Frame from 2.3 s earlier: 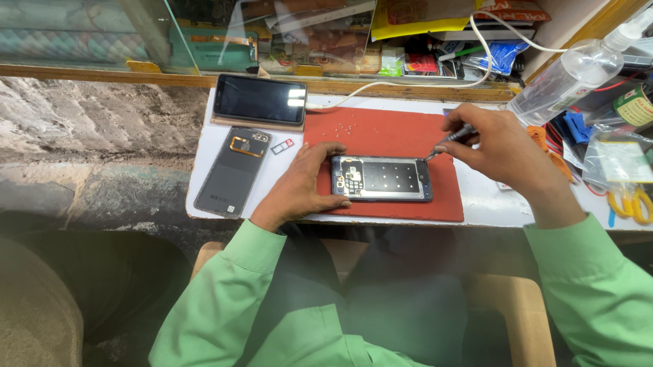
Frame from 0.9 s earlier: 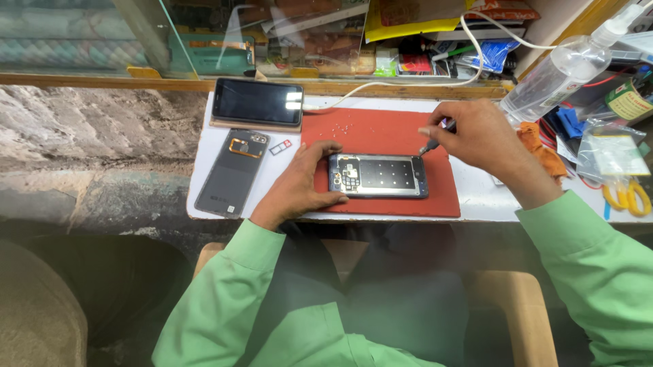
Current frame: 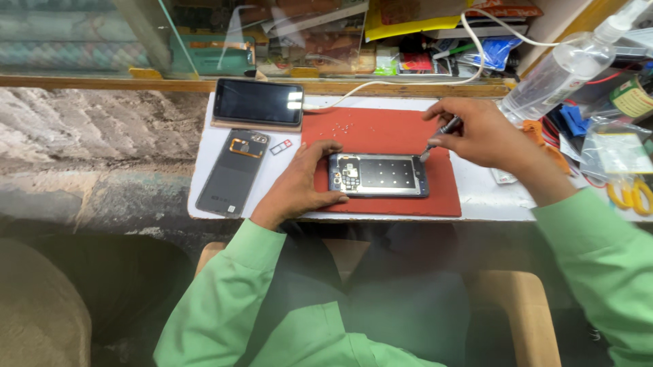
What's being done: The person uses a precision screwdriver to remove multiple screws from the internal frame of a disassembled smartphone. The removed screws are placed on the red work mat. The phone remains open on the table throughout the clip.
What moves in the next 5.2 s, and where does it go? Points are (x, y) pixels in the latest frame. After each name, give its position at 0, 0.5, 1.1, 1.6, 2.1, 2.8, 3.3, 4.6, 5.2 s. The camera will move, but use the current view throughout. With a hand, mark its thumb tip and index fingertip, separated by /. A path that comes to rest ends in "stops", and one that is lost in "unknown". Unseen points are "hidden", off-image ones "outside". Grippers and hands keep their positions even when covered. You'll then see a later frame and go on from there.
precision screwdriver: (442, 136) (442, 137) (436, 137) (435, 133) (442, 133) (460, 139) (393, 166) (393, 171) (402, 168)
left hand: (343, 202)/(336, 148) (344, 199)/(335, 147) (351, 127)/(348, 122) (356, 122)/(346, 112) (355, 124)/(350, 124) (337, 150)/(320, 135) (348, 157)/(332, 135) (351, 163)/(336, 145) (314, 148)/(312, 149)
right hand: (432, 141)/(429, 118) (434, 141)/(432, 123) (427, 135)/(436, 122) (425, 134)/(431, 119) (431, 139)/(436, 126) (460, 139)/(471, 126) (395, 171)/(403, 159) (393, 179)/(402, 172) (405, 173)/(415, 164)

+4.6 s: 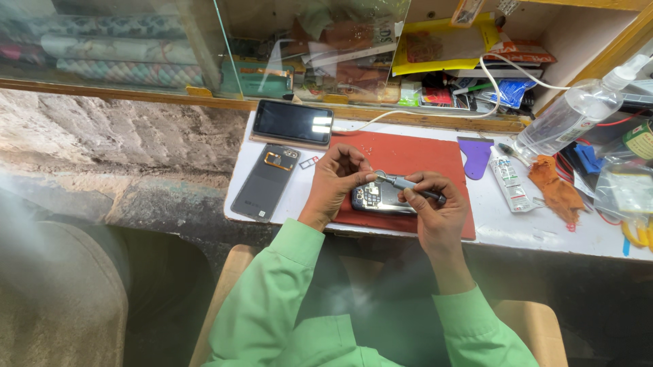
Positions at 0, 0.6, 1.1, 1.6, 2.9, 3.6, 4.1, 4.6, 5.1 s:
precision screwdriver: (410, 187) (418, 184) (429, 183) (432, 182) (430, 175) (430, 175) (431, 173) (436, 174) (488, 173)
left hand: (372, 176)/(359, 160) (339, 161)/(337, 162) (190, 195)/(182, 196) (175, 188)/(165, 188) (388, 159)/(391, 158) (387, 161)/(384, 159) (389, 163)/(387, 161) (389, 161)/(388, 162) (366, 214)/(361, 167)
right hand: (410, 194)/(418, 188) (421, 189)/(431, 182) (433, 188)/(443, 180) (434, 188)/(444, 180) (431, 183)/(443, 175) (428, 181)/(440, 174) (434, 174)/(440, 168) (441, 177)/(451, 167) (483, 177)/(492, 161)

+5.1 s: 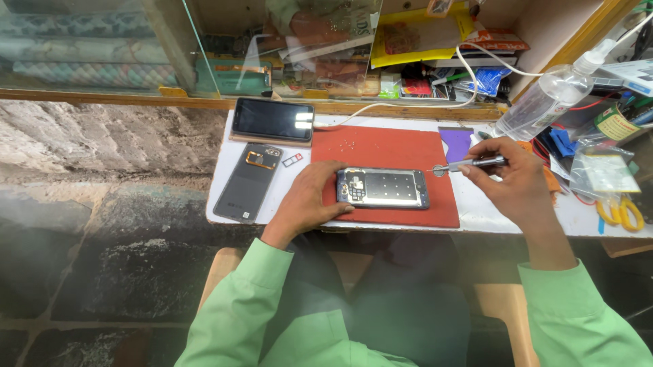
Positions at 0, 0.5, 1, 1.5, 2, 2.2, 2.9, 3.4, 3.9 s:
precision screwdriver: (468, 164) (454, 160) (452, 159) (448, 159) (434, 149) stops
right hand: (464, 169)/(472, 152) (446, 166)/(454, 152) (445, 166)/(452, 151) (441, 165)/(448, 150) (424, 151)/(426, 135) (421, 156)/(420, 138) (422, 152)/(424, 138) (421, 158)/(418, 135) (419, 154)/(418, 134)

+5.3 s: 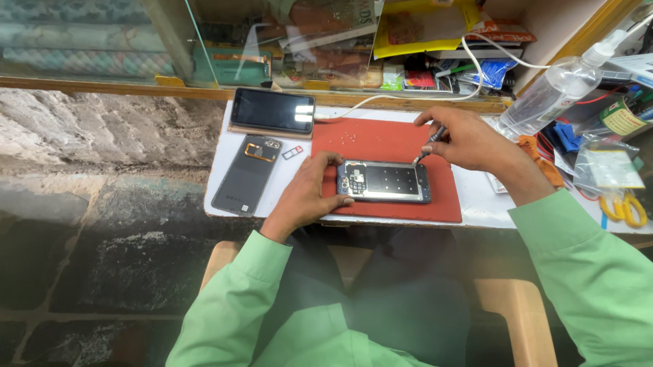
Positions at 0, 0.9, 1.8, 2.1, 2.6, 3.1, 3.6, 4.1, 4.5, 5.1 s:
precision screwdriver: (431, 144) (431, 143) (476, 171) (476, 170) (488, 164) (393, 173) (392, 174) (390, 174) (392, 175) (473, 183)
left hand: (350, 203)/(338, 162) (350, 204)/(339, 163) (359, 125)/(355, 119) (357, 121)/(359, 120) (332, 152)/(320, 148) (347, 159)/(332, 147) (350, 160)/(334, 147) (351, 161)/(332, 146) (351, 162)/(336, 147) (353, 201)/(342, 155)
right hand: (424, 149)/(423, 126) (424, 149)/(425, 132) (480, 168)/(491, 165) (479, 167)/(490, 164) (502, 168)/(507, 164) (397, 179)/(406, 170) (393, 179)/(403, 171) (390, 182)/(400, 175) (394, 179)/(405, 168) (470, 187)/(489, 173)

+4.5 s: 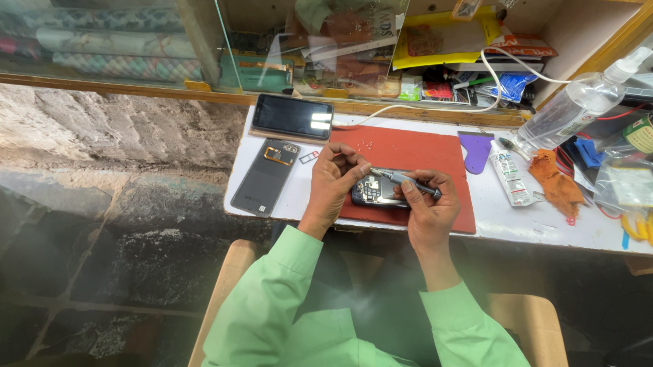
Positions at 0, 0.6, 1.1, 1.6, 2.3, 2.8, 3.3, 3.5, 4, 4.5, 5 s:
precision screwdriver: (406, 181) (488, 193) (487, 213) (478, 205) (473, 199) (452, 174) stops
left hand: (366, 168)/(352, 152) (366, 206)/(357, 161) stops
right hand: (408, 186)/(419, 175) (485, 196)/(505, 183) (480, 217)/(490, 204) (469, 208)/(479, 195) (465, 201)/(474, 189) (438, 178)/(437, 161) (440, 178)/(439, 158) (439, 177)/(447, 161) stops

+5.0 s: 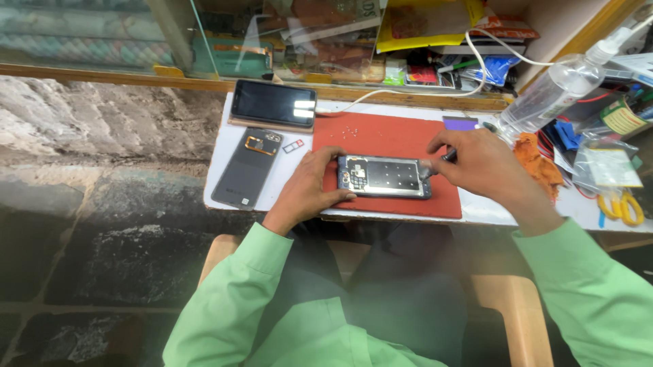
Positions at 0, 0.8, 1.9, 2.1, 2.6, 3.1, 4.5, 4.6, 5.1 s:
precision screwdriver: (443, 161) (444, 163) (444, 163) (445, 163) (442, 164) (473, 179) (402, 162) stops
left hand: (353, 200)/(342, 154) (353, 200)/(341, 154) (340, 160)/(337, 148) (345, 141)/(342, 138) (348, 136)/(340, 132) (342, 136)/(335, 132) (363, 150)/(348, 137) stops
right hand: (429, 168)/(433, 149) (429, 170)/(427, 146) (432, 168)/(432, 147) (432, 167)/(437, 151) (434, 173)/(432, 152) (477, 181)/(487, 173) (400, 164)/(410, 158) stops

